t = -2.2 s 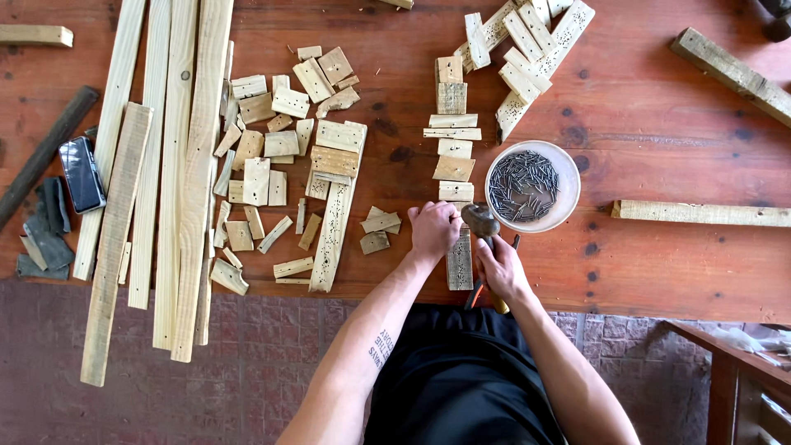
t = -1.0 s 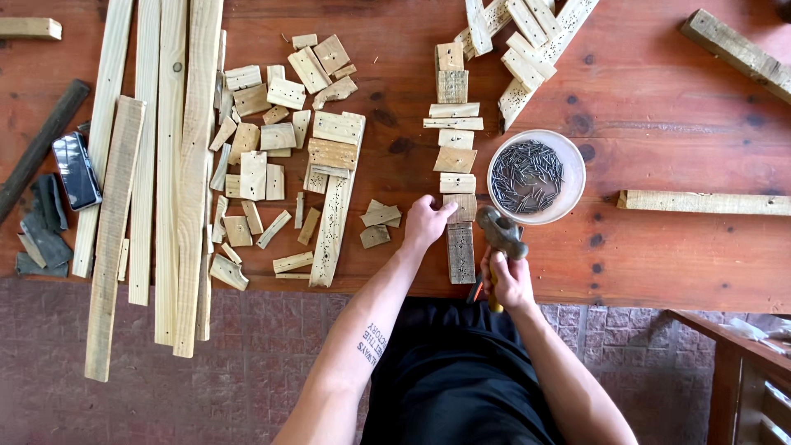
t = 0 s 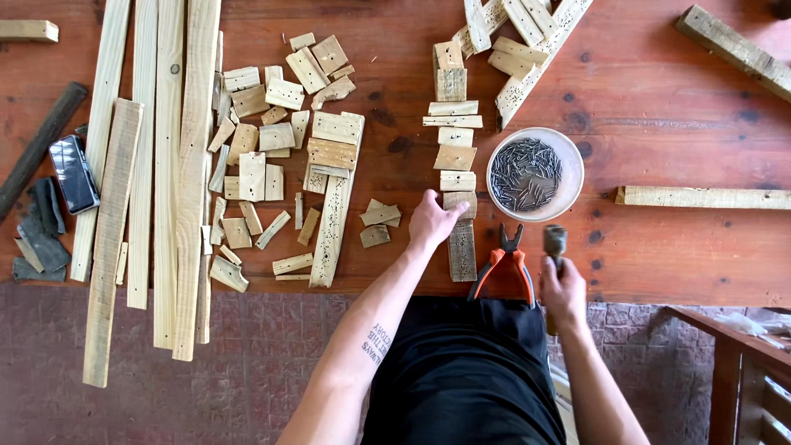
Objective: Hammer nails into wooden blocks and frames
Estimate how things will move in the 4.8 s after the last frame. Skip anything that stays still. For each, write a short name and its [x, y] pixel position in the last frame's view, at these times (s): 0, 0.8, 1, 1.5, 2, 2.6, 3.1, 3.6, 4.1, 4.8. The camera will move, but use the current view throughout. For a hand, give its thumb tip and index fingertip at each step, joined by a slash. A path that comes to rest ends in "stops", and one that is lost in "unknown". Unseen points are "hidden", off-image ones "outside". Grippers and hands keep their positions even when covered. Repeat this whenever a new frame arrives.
yellow-handled hammer: [554, 266] [583, 240] stops
narrow pale wooden block: [383, 210] [430, 220] [465, 229] [455, 211] stops
small steel nail: hidden hidden hidden hidden hidden hidden hidden hidden [537, 170] [537, 197]
left hand: [467, 203]/[441, 199] [423, 232]/[421, 222] [460, 240]/[462, 231] [457, 254]/[440, 256] [470, 241]/[446, 250] [467, 220]/[441, 223] [465, 222]/[441, 224] [465, 222]/[441, 224] [467, 221]/[442, 223] [457, 221]/[431, 223]
right hand: [547, 260]/[544, 274] [568, 238]/[591, 239] [571, 239]/[592, 240] [549, 259]/[565, 254] [529, 224]/[538, 210] [522, 232]/[524, 223] [541, 186]/[538, 175] [526, 181]/[529, 178] [542, 173]/[537, 168] [537, 198]/[535, 193]

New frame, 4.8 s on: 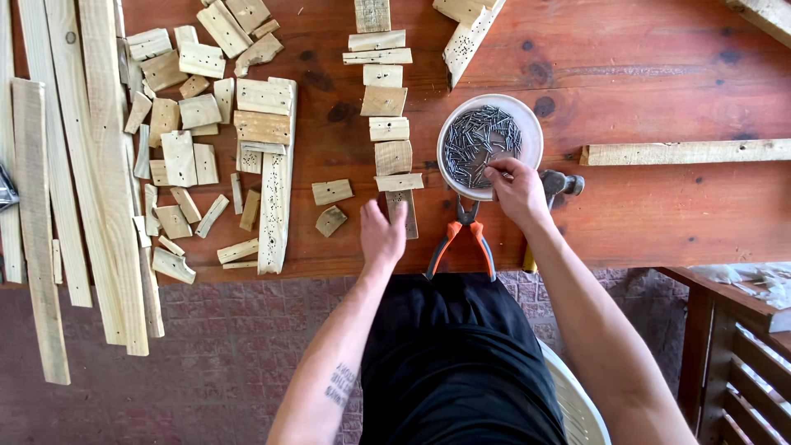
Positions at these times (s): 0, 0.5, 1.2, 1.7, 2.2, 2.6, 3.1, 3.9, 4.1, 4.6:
yellow-handled hammer: [548, 210] [548, 210] [548, 210] [548, 210] [548, 210] [548, 210] [548, 210] [515, 232] [461, 227] [429, 215]
small steel nail: [489, 168] [459, 199] [447, 189] [405, 219] [400, 187] hidden hidden hidden hidden hidden
left hand: [403, 201]/[379, 202] [380, 260]/[377, 254] [390, 207]/[388, 208] [400, 215]/[396, 208] [397, 202]/[392, 186] [399, 195]/[398, 184] [405, 191]/[399, 192] [405, 191]/[399, 191] [398, 196]/[396, 187] [399, 195]/[398, 185]
right hand: [489, 170]/[488, 164] [464, 198]/[460, 195] [446, 193]/[446, 185] [413, 223]/[411, 212] [409, 193]/[411, 186] [400, 189]/[404, 187] [476, 204]/[478, 194] [515, 228]/[500, 237] [455, 216]/[445, 234] [423, 214]/[414, 230]

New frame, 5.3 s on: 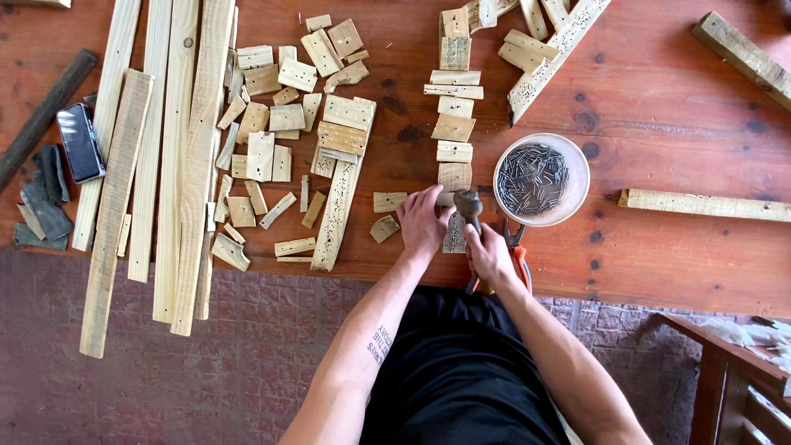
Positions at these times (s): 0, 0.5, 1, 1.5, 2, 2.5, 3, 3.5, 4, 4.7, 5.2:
yellow-handled hammer: [475, 230] [572, 265] [594, 247] [585, 250] stops
rectangular wooden block with holes: [389, 201] [389, 201] [402, 199] [466, 215] [463, 214] [463, 214] [463, 214] [459, 215] [450, 216] [454, 218] [466, 217]
small steel nail: hidden hidden hidden hidden hidden hidden hidden [472, 212] [460, 213] [453, 216] hidden
left hand: [454, 211]/[441, 187] [452, 210]/[452, 190] [405, 212]/[398, 193] [465, 227]/[455, 213] [461, 220]/[437, 218] [460, 223]/[436, 222] [460, 222]/[436, 222] [454, 222]/[439, 221] [448, 219]/[438, 220] [452, 226]/[455, 215] [461, 219]/[454, 221]
right hand: [468, 224]/[465, 245] [569, 257]/[559, 274] [582, 245]/[596, 250] [573, 247]/[592, 254] [589, 230]/[604, 225] [518, 185]/[517, 175] [512, 181]/[512, 178] [478, 219]/[475, 210] [460, 216]/[464, 211] [455, 217]/[456, 213] [563, 232]/[570, 230]

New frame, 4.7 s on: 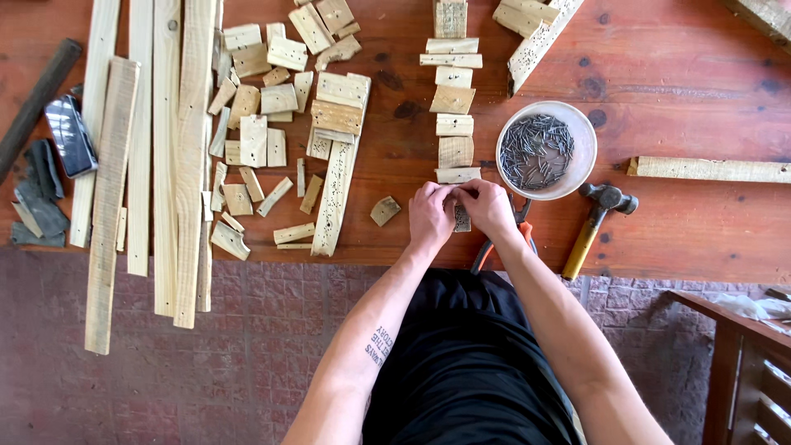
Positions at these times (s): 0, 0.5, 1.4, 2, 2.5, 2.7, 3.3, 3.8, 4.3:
yellow-handled hammer: [591, 226] [591, 226] [507, 227] [483, 214] [489, 222] [481, 219] [517, 229] [595, 227] [586, 224]
small dark wooden block: [386, 210] [386, 210] [386, 210] [386, 210] [386, 210] [386, 210] [386, 210] [430, 208] [458, 213]
left hand: [453, 203]/[456, 191] [461, 195]/[455, 198] [455, 194]/[454, 195] [453, 194]/[452, 194] [453, 193]/[442, 194] [449, 193]/[443, 194] [419, 197]/[414, 184] [437, 223]/[434, 213] [451, 224]/[448, 204]
right hand: [456, 193]/[457, 189] [569, 203]/[577, 200] [503, 216]/[493, 233] [473, 210]/[477, 216] [481, 219]/[482, 234] [470, 219]/[479, 220] [506, 227]/[512, 224] [584, 225]/[596, 227] [576, 224]/[597, 224]

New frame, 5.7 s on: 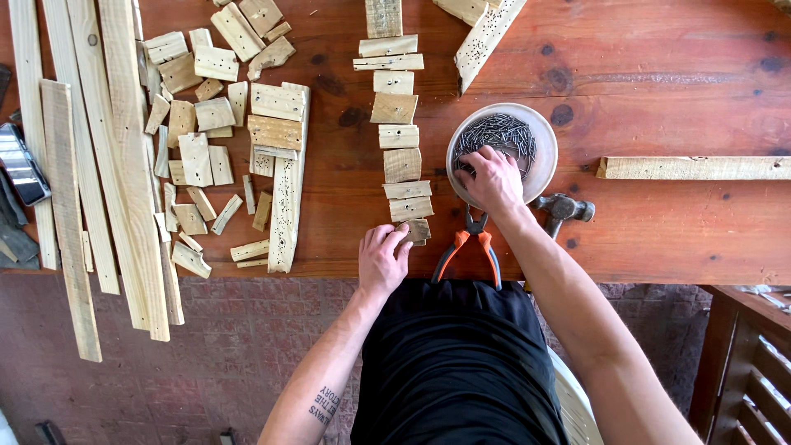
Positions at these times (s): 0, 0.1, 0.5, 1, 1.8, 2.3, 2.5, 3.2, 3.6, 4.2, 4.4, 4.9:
yellow-handled hammer: [555, 226] [555, 226] [555, 226] [555, 226] [555, 226] [555, 226] [555, 226] [557, 235] [505, 272] [435, 274] [437, 275] [435, 266]
small dark wooden block: [415, 230] [415, 231] [412, 234] [411, 240] [390, 251] [387, 256] [397, 250] [404, 243] [404, 249] [394, 253] stops
small steel nail: hidden hidden hidden [474, 176] [404, 235] [402, 238] [409, 236] hidden hidden hidden hidden hidden
left hand: [410, 244]/[408, 231] [410, 244]/[407, 231] [409, 244]/[407, 230] [411, 245]/[408, 231] [409, 244]/[405, 232] [411, 239]/[408, 241] [411, 238]/[405, 238] [413, 233]/[406, 236] [413, 233]/[408, 235] [409, 233]/[409, 234] [412, 234]/[410, 231] [406, 229]/[401, 226]
right hand: [457, 172]/[462, 161] [457, 173]/[462, 164] [461, 174]/[468, 170] [477, 180]/[475, 173] [410, 236]/[407, 238] [407, 242]/[400, 243] [458, 237]/[449, 233] [540, 235]/[560, 229] [498, 262]/[491, 268] [420, 266]/[422, 278] [421, 270]/[423, 282] [421, 258]/[420, 267]

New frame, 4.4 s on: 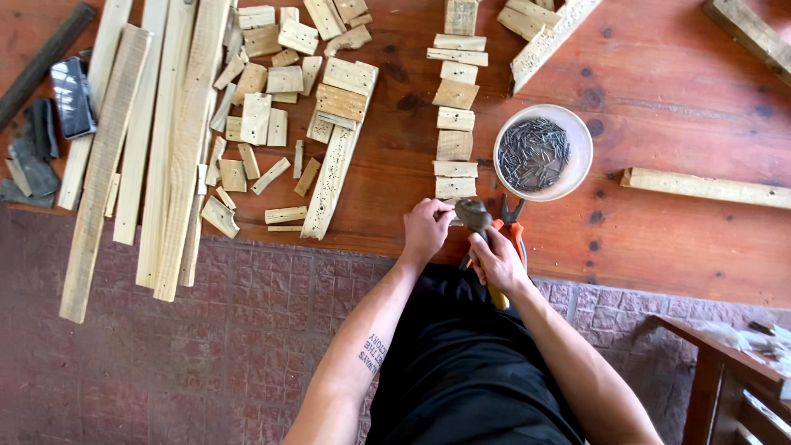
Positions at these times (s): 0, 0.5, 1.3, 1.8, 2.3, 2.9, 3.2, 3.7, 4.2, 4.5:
yellow-handled hammer: [483, 244] [478, 239] [480, 240] [530, 253] [593, 226] [591, 234] stops
wooden slat with blocks nailed on: [456, 99] [456, 99] [456, 99] [456, 99] [456, 99] [456, 99] [456, 99] [433, 52] [421, 44] [407, 41]
narrow pale wooden block: [455, 169] [455, 169] [455, 169] [455, 169] [455, 169] [455, 169] [455, 169] [455, 169] [404, 115] [391, 113]
rectangular wooden block with holes: [455, 188] [455, 188] [455, 188] [455, 188] [455, 188] [455, 188] [455, 188] [455, 188] [402, 133] [388, 131]
small dark wooden block: [452, 211] [448, 212] [450, 210] [460, 209] [468, 188] [468, 188] [468, 188] [422, 130] [385, 109] [365, 106]
left hand: [454, 214]/[451, 211] [446, 211]/[439, 210] [444, 208]/[439, 215] [445, 209]/[435, 202] [479, 217]/[434, 180] [459, 216]/[418, 191] [452, 194]/[407, 172] [442, 179]/[401, 156] [414, 175]/[385, 144] [400, 174]/[374, 144]
right hand: [471, 234]/[470, 248] [469, 227]/[464, 239] [467, 228]/[464, 248] [521, 241]/[518, 258] [580, 228]/[602, 225] [532, 239]/[544, 228] [517, 238]/[529, 230] [459, 162]/[467, 154] [416, 125]/[432, 100] [402, 123]/[421, 97]

